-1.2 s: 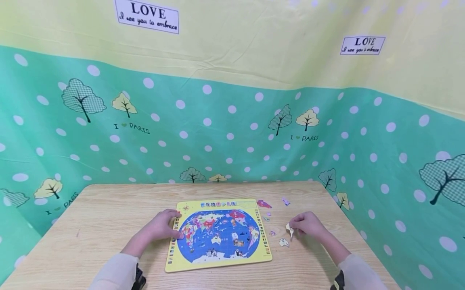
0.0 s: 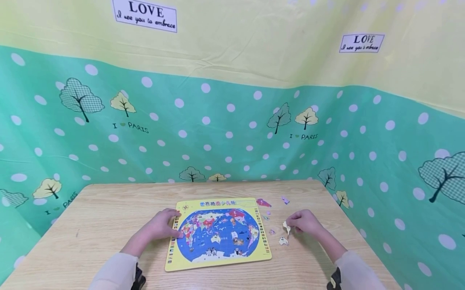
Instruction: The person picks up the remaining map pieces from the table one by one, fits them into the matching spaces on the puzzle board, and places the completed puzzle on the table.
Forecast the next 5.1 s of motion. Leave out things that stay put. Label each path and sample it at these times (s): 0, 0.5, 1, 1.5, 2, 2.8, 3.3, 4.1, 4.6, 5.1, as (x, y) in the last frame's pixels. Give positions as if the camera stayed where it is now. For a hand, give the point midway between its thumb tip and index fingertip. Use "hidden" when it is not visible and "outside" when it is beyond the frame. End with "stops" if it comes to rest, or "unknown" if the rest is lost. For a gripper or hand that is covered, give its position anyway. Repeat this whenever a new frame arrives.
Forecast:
pale yellow South America puzzle piece: (287, 227) (285, 227) (283, 227) (282, 227) (281, 226) (279, 225) (277, 225) (273, 223) stops
right hand: (286, 225) (284, 225) (282, 225) (281, 224) (281, 224) (278, 223) (277, 222) (272, 221) stops

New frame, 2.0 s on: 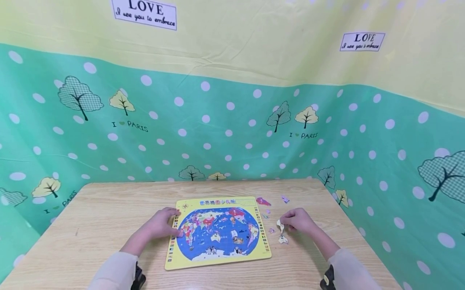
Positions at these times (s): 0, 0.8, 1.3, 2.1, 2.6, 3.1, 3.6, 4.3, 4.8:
pale yellow South America puzzle piece: (280, 225) (279, 224) (277, 223) (273, 222) (272, 221) (271, 222) (269, 222) (267, 223) (263, 223)
right hand: (280, 223) (278, 222) (277, 221) (272, 220) (271, 219) (270, 220) (268, 220) (265, 220) (262, 221)

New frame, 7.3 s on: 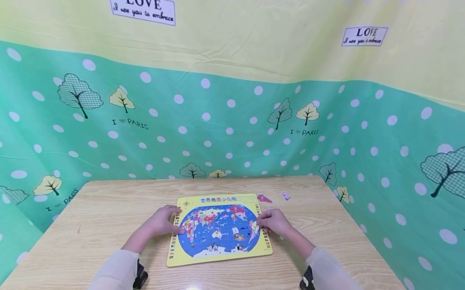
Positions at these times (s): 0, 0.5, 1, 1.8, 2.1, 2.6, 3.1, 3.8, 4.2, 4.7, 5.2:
right hand: (254, 224) (254, 226) (253, 228) (254, 230) (254, 231) (251, 231) (251, 231) (251, 232) (252, 229) (261, 224) (269, 222)

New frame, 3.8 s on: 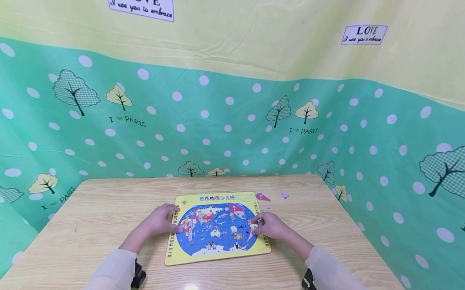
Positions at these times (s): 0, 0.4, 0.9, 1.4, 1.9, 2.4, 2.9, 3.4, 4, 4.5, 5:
right hand: (249, 231) (251, 228) (260, 223) (268, 220) (270, 222) (269, 226) (268, 228) (268, 228) (266, 227) (266, 226) (267, 223)

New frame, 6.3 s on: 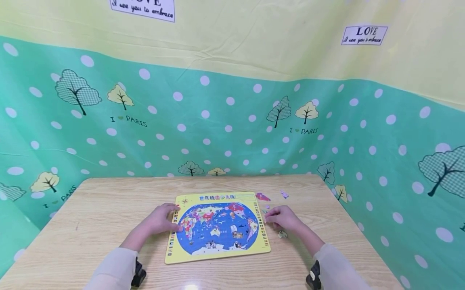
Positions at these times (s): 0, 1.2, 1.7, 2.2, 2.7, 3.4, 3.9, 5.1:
small pink puzzle piece: (264, 218) (258, 218) (253, 219) (251, 220) stops
right hand: (263, 220) (255, 220) (252, 220) (250, 220) stops

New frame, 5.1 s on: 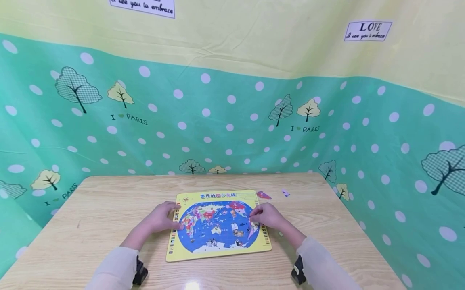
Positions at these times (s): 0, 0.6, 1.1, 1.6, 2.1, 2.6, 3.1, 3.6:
right hand: (248, 220) (248, 221) (248, 221) (249, 221) (254, 220) (262, 215) (265, 213) (266, 213)

